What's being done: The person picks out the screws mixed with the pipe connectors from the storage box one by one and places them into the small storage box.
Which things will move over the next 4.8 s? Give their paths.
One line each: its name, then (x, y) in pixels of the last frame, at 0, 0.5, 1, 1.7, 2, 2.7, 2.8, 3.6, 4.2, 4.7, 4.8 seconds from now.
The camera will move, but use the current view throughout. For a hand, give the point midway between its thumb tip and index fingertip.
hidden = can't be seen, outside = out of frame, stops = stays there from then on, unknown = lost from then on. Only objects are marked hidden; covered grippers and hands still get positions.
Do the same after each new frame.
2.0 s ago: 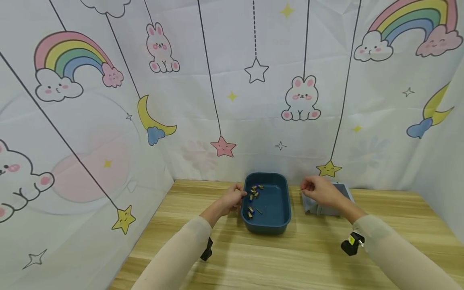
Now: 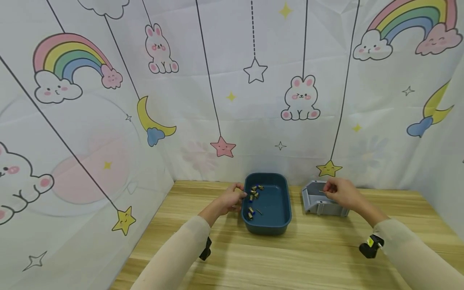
right hand: (318, 192) (319, 193) (318, 194) (315, 194) (314, 194) (302, 189) (301, 189) (289, 188) (282, 191) (277, 192) (276, 193)

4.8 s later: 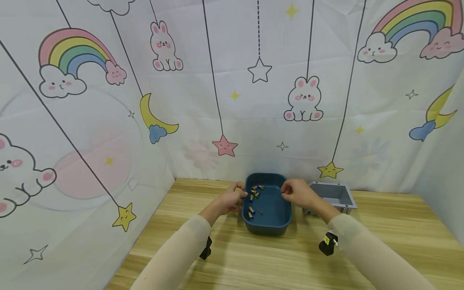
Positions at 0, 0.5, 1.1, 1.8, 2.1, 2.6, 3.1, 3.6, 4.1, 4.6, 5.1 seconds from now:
right hand: (277, 193) (273, 194) (264, 197) (255, 199) (253, 201) (254, 206) stops

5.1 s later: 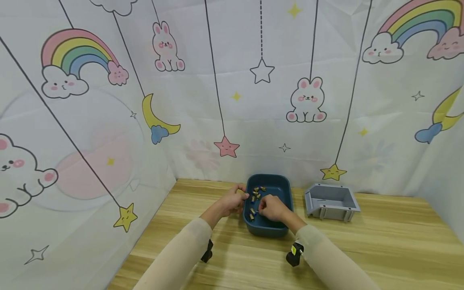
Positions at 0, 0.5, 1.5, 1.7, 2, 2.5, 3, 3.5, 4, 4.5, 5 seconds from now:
small thin metal screw: (258, 212) (257, 212) (256, 205) (256, 203) (258, 203) (260, 205) (266, 208) (273, 209) (281, 206) (288, 205) (296, 200)
right hand: (255, 211) (255, 209) (254, 202) (255, 202) (256, 201) (259, 205) (265, 206) (271, 207) (280, 204) (286, 203) (293, 197)

